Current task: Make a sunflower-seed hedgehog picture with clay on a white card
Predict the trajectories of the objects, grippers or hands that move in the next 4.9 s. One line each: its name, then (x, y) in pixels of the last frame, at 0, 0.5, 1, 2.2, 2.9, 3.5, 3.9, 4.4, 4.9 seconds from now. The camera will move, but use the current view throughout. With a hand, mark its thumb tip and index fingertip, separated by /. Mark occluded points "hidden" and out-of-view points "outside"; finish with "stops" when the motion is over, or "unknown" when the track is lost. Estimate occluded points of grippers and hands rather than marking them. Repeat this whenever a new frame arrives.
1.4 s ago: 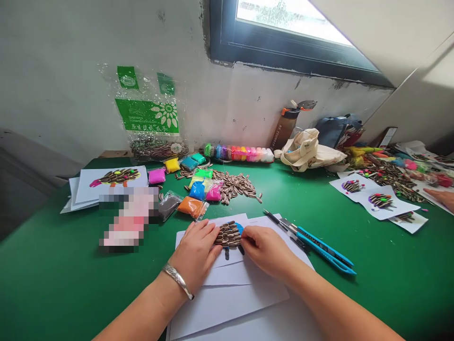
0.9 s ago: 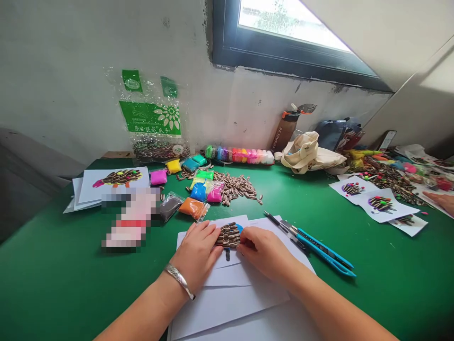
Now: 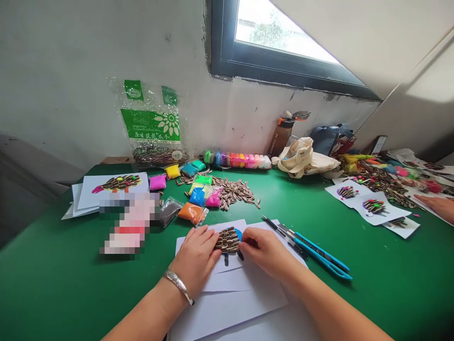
white card with seed hedgehog: (226, 247) (226, 247) (226, 247) (226, 247) (226, 247) (233, 250) stops
left hand: (216, 250)/(221, 236) (215, 252)/(221, 236) (216, 251)/(223, 237) (217, 252)/(221, 235) (217, 251)/(221, 234) (232, 244)/(233, 229) stops
right hand: (244, 245)/(246, 252) (234, 203)/(232, 208) (242, 207)/(237, 211) (243, 225)/(239, 230) (248, 229)/(245, 234) (245, 229)/(242, 234) (244, 229)/(241, 233) (248, 226)/(244, 232) (233, 203)/(227, 205)

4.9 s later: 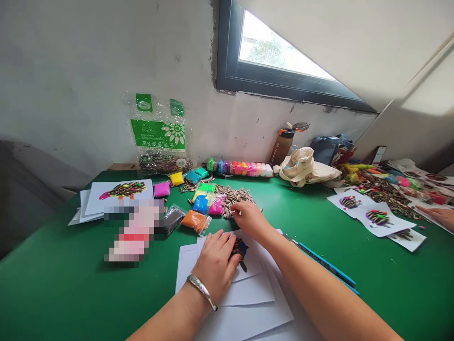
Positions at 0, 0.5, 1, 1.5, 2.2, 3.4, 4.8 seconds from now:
right hand: (237, 211)/(231, 212) (237, 209)/(232, 210) (248, 242)/(248, 246) (249, 239)/(249, 245) (252, 240)/(252, 246) (250, 235)/(246, 241) (253, 246)/(247, 249)

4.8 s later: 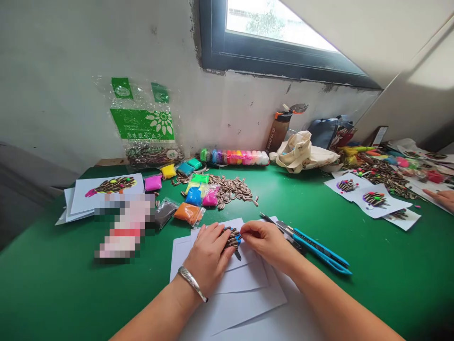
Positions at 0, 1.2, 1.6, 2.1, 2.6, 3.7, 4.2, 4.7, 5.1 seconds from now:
sunflower seed: hidden hidden hidden hidden hidden (241, 218) (240, 238) stops
right hand: (246, 236)/(241, 240) (246, 235)/(245, 244) (245, 237)/(242, 243) (247, 233)/(244, 240) (251, 225)/(247, 228) (245, 216)/(241, 221) (245, 235)/(244, 241) (242, 236)/(242, 243) (248, 238)/(249, 247)

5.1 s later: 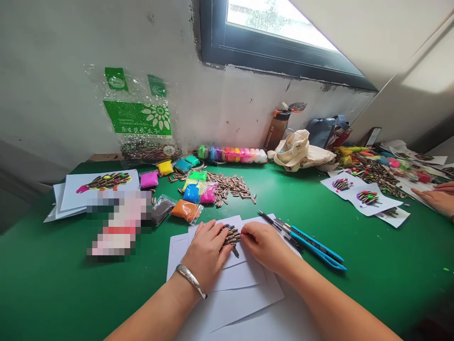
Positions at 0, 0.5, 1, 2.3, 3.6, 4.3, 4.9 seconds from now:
white card with seed hedgehog: (231, 242) (231, 242) (224, 244) (220, 249) (215, 264) stops
left hand: (228, 245)/(230, 230) (228, 245)/(230, 229) (210, 231)/(216, 221) (209, 240)/(214, 237) (179, 220)/(185, 213) (182, 218)/(187, 214) (183, 220)/(190, 214)
right hand: (246, 235)/(247, 244) (248, 230)/(242, 235) (248, 233)/(232, 227) (246, 225)/(238, 226) (245, 223)/(239, 224) (225, 195)/(220, 199) (194, 177)/(195, 174)

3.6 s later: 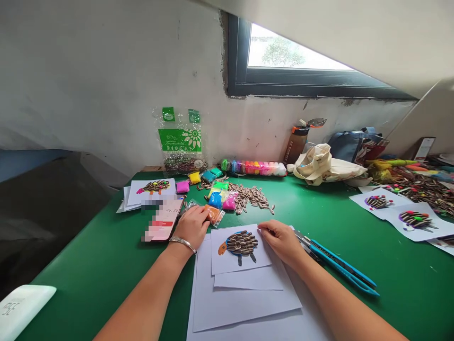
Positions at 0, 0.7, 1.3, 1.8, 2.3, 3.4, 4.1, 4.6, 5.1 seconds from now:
bag of bright green clay: (221, 186) (221, 186) (218, 185) (229, 209) (231, 225) (233, 237) (230, 248) stops
left hand: (206, 220)/(211, 215) (208, 218)/(212, 216) (209, 219)/(215, 216) (224, 220)/(223, 207) (235, 231)/(238, 229) (236, 231)/(241, 223) (240, 240)/(242, 244) (239, 235)/(240, 239) (241, 235)/(239, 244)
right hand: (263, 229)/(257, 230) (245, 202)/(240, 205) (218, 185)/(219, 183) (229, 211)/(228, 209) (245, 231)/(238, 222) (247, 228)/(236, 228) (245, 243)/(245, 245) (244, 239)/(245, 245) (245, 241)/(241, 247)

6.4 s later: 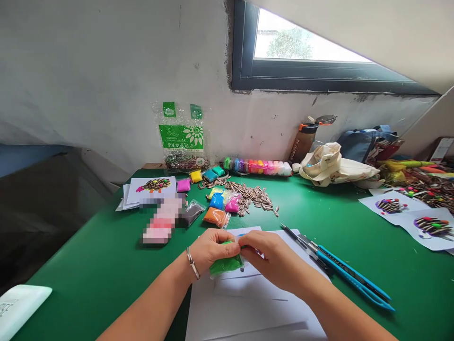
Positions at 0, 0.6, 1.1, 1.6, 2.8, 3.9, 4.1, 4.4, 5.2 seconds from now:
bag of bright green clay: (226, 260) (226, 261) (225, 258) (224, 252) (227, 249) (214, 225) (209, 226) stops
small piece of green clay: hidden hidden hidden hidden (250, 234) hidden hidden (244, 235) (241, 234)
left hand: (244, 246)/(239, 252) (247, 243)/(243, 254) (242, 235)/(240, 248) (239, 231)/(237, 243) (240, 229)/(239, 237) (227, 221)/(227, 211) (242, 228)/(245, 231) (241, 227)/(247, 237) (246, 236)/(243, 234)
right hand: (245, 250)/(242, 260) (247, 256)/(246, 261) (245, 254)/(242, 261) (242, 249)/(232, 251) (239, 236)/(239, 240) (245, 225)/(245, 231) (243, 236)/(237, 243) (247, 239)/(235, 226) (246, 236)/(241, 239)

